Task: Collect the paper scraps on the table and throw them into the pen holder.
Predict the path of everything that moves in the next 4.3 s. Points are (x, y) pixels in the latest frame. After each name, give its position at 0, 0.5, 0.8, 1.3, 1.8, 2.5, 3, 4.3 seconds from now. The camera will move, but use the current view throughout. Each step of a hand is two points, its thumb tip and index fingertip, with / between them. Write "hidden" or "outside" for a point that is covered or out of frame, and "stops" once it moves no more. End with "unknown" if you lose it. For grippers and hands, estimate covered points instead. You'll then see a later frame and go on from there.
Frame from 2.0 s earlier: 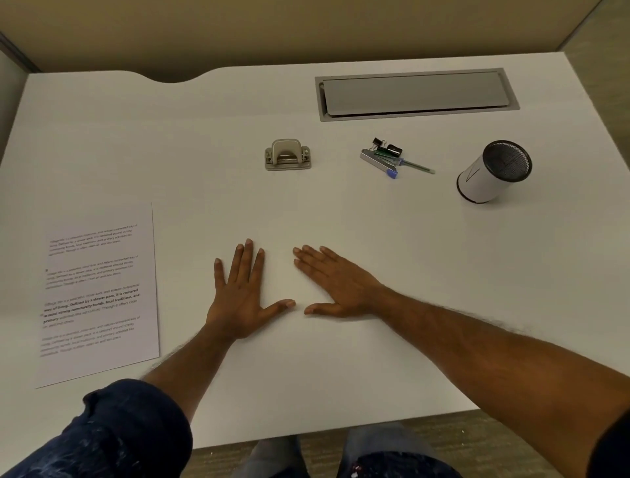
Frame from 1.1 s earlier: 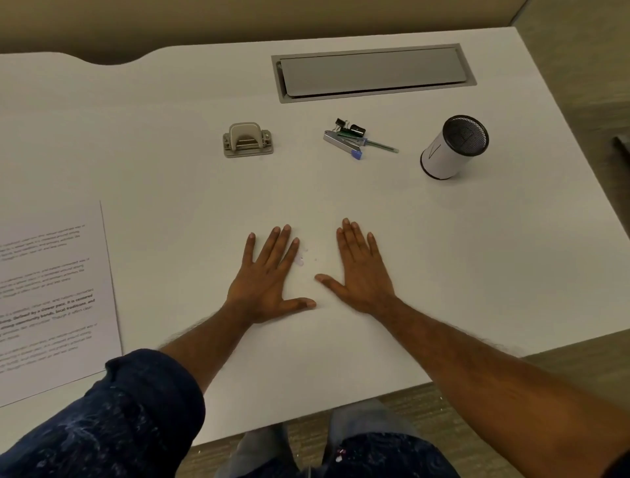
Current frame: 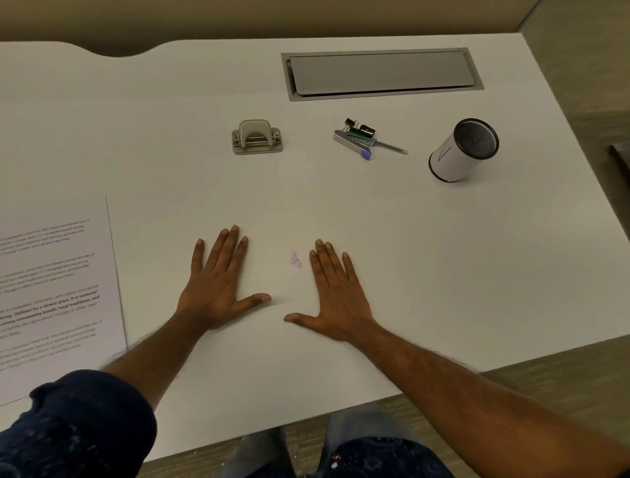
bunch of small white paper scraps: (295, 259) (295, 259) (295, 259) (295, 259) (295, 259) (295, 259) (307, 271) (296, 269)
left hand: (268, 292)/(244, 239) (269, 288)/(247, 239) (269, 280)/(247, 239) (286, 279)/(265, 228) (306, 299)/(289, 238) (279, 304)/(254, 243) (318, 310)/(303, 250) (279, 305)/(263, 250)
right hand: (287, 312)/(317, 251) (278, 247)/(297, 210) (317, 238)/(311, 206) (337, 231)/(330, 217) (312, 281)/(338, 236) (313, 282)/(335, 234) (336, 294)/(376, 255) (304, 299)/(326, 251)

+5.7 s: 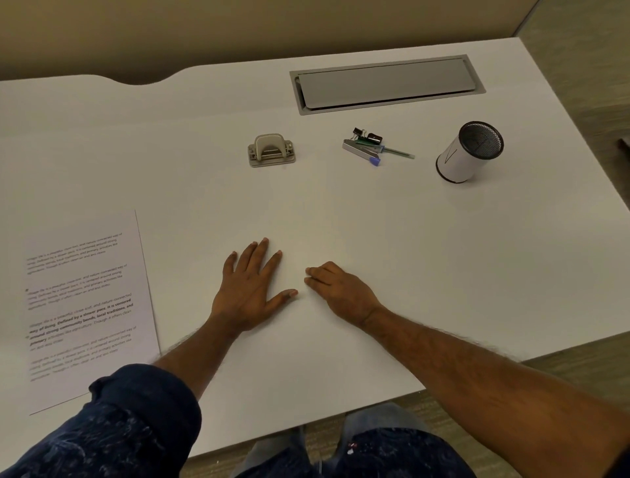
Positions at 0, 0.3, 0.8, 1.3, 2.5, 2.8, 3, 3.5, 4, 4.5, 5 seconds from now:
bunch of small white paper scraps: hidden hidden hidden (333, 257) (444, 187) (486, 138) (489, 127) (471, 152) (471, 152) (471, 152) hidden
left hand: (293, 288)/(276, 252) (293, 285)/(275, 254) (291, 282)/(273, 258) (304, 277)/(286, 251) (435, 212)/(411, 183) (451, 192)/(428, 166) (459, 178)/(440, 149) (462, 173)/(439, 144) (447, 182)/(421, 155) (408, 199)/(381, 174) (321, 261)/(301, 232)
right hand: (321, 288)/(311, 277) (320, 280)/(315, 279) (319, 269)/(309, 268) (335, 258)/(333, 251) (455, 185)/(454, 178) (494, 138)/(500, 129) (502, 125)/(499, 120) (499, 124)/(488, 124) (500, 134)/(484, 131) (508, 138)/(507, 122) (427, 202)/(416, 204)

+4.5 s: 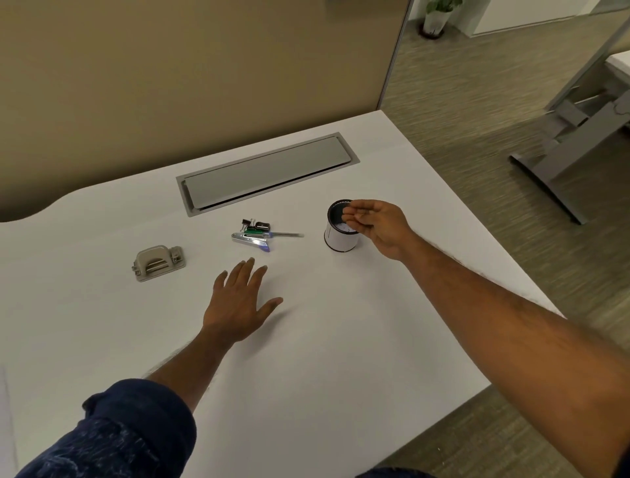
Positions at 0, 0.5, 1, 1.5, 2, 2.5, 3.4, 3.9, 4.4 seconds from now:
few tiny white paper scraps: (199, 400) (199, 400) (199, 400) (199, 400) (199, 400) (199, 400) (197, 409) (218, 386) (236, 374)
left hand: (279, 295)/(262, 266) (203, 380)/(190, 344) (181, 426)/(157, 376) (184, 431)/(158, 381) (215, 425)/(201, 370) (193, 419)/(172, 368) (183, 414)/(165, 371) (189, 406)/(182, 388) (220, 384)/(217, 376)
right hand: (357, 219)/(351, 208) (303, 290)/(296, 292) (271, 359)/(278, 323) (212, 409)/(222, 363) (233, 407)/(249, 354) (220, 403)/(235, 351) (210, 392)/(213, 391) (232, 373)/(234, 375) (247, 365)/(249, 369)

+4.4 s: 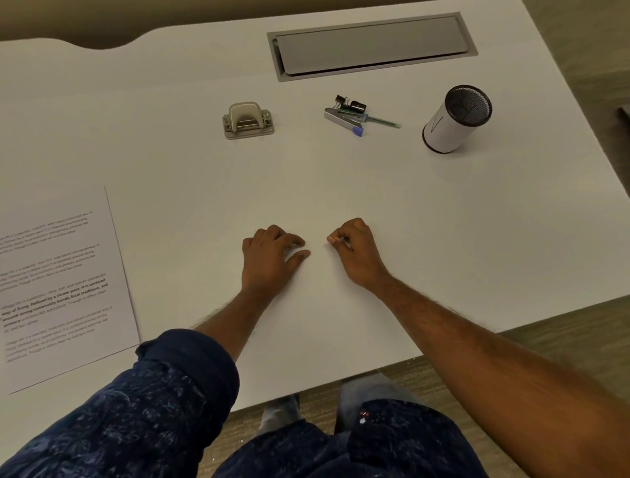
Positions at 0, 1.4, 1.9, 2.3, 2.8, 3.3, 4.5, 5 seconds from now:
few tiny white paper scraps: (329, 239) (385, 156) hidden hidden hidden hidden hidden hidden
left hand: (305, 249)/(300, 243) (372, 151)/(366, 166) (485, 73)/(475, 93) (469, 86)/(462, 96) (471, 86)/(466, 89) (478, 89)/(469, 88) (362, 147)/(366, 163) (277, 244)/(253, 198)
right hand: (331, 239)/(332, 243) (382, 158)/(376, 162) (490, 81)/(479, 82) (498, 88)/(482, 92) (504, 88)/(483, 89) (499, 92)/(485, 91) (408, 148)/(380, 169) (350, 222)/(364, 190)

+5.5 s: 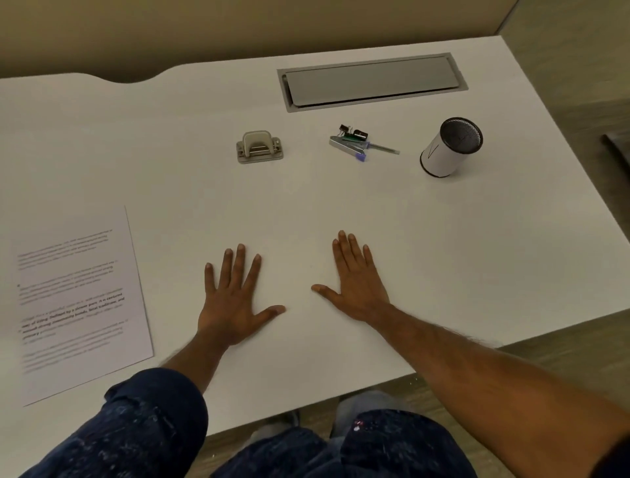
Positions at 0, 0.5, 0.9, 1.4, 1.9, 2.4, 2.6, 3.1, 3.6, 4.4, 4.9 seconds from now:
single white paper dot: hidden hidden hidden (347, 251) (384, 232) (419, 221) (432, 215) (479, 168) hidden hidden hidden
left hand: (282, 304)/(254, 254) (284, 316)/(262, 264) (284, 306)/(267, 259) (294, 288)/(279, 252) (331, 287)/(304, 243) (376, 277)/(351, 234) (358, 221)/(356, 216) (402, 140)/(432, 159) (465, 119)/(459, 110) (446, 122)/(454, 103) (437, 134)/(443, 107)
right hand: (316, 284)/(338, 241) (304, 299)/(310, 260) (315, 280)/(321, 252) (352, 262)/(337, 252) (397, 232)/(373, 231) (434, 223)/(407, 220) (447, 217)/(421, 213) (498, 168)/(468, 165) (499, 119)/(485, 127) (491, 129)/(472, 123) (479, 141)/(473, 121)

